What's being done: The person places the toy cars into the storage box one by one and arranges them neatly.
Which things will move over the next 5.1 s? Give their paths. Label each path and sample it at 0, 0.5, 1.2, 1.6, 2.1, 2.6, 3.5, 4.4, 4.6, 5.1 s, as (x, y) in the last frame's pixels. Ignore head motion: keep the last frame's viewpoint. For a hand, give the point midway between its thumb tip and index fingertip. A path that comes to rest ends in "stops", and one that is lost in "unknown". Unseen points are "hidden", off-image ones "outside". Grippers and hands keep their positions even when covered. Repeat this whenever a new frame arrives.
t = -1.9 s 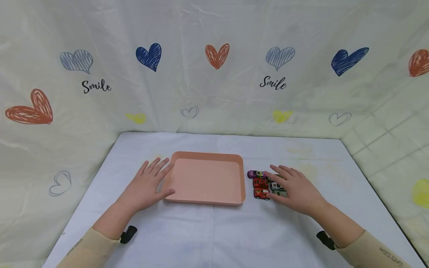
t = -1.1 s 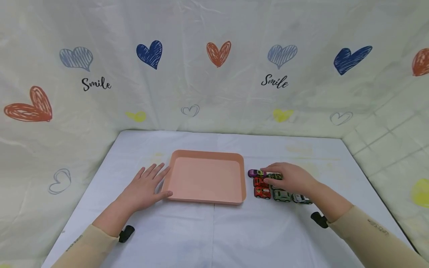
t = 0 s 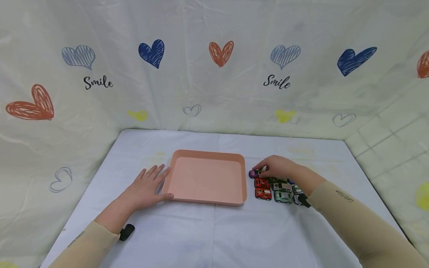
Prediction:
purple toy car: (257, 173) (256, 172) (256, 170) (255, 162) (243, 161) (219, 164) (190, 183) (189, 187) stops
right hand: (262, 174) (261, 173) (261, 170) (260, 163) (248, 162) (224, 165) (193, 184) (193, 188) (191, 187) (189, 189)

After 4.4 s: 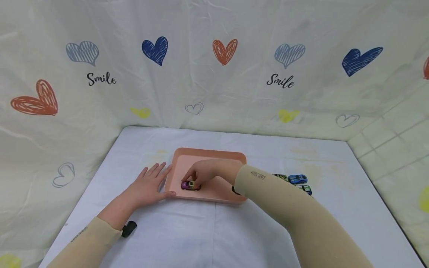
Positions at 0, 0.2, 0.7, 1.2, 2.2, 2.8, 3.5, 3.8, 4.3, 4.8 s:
right hand: (194, 186) (193, 185) (191, 187) (192, 184) (231, 174) (266, 174) (266, 182) (265, 181) (264, 182) (265, 177)

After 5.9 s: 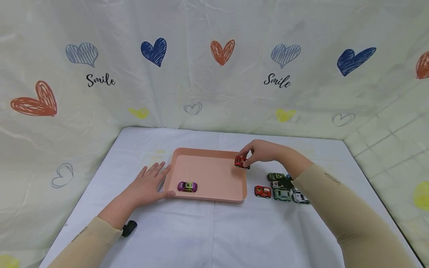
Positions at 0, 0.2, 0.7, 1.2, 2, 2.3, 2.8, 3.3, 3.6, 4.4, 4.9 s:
red and black toy car: (242, 162) (234, 161) (214, 161) (199, 166) (190, 173) stops
right hand: (245, 162) (237, 161) (217, 161) (201, 165) (192, 173) (191, 173) (190, 170) (195, 166) (205, 163) (251, 177) (266, 182)

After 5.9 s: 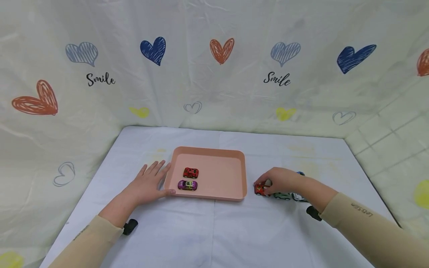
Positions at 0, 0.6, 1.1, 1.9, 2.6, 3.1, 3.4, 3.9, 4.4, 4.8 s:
red and white toy car: (262, 190) (262, 188) (260, 176) (251, 163) (219, 158) (202, 158) (199, 160) (195, 161) stops
right hand: (265, 191) (265, 189) (264, 178) (254, 163) (222, 158) (205, 158) (201, 159) (198, 160) stops

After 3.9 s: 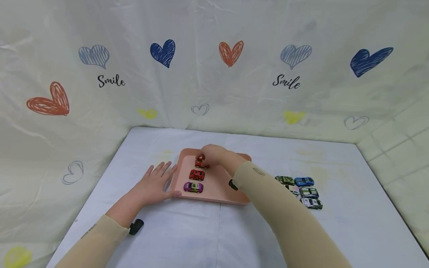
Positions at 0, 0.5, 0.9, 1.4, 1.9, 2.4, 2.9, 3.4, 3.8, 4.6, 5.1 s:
right hand: (204, 162) (202, 162) (202, 161) (204, 160) (219, 159) (253, 169) (285, 177) (291, 179) (290, 180) (289, 180) (290, 175)

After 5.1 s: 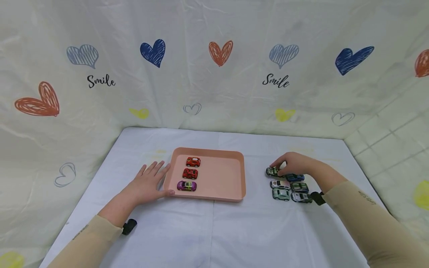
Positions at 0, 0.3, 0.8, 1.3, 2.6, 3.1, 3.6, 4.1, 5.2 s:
green camouflage toy car: (275, 172) (274, 171) (269, 165) (250, 167) (211, 187) stops
right hand: (281, 171) (280, 170) (274, 165) (255, 166) (214, 187) (213, 188) (213, 186) (215, 182) (258, 175)

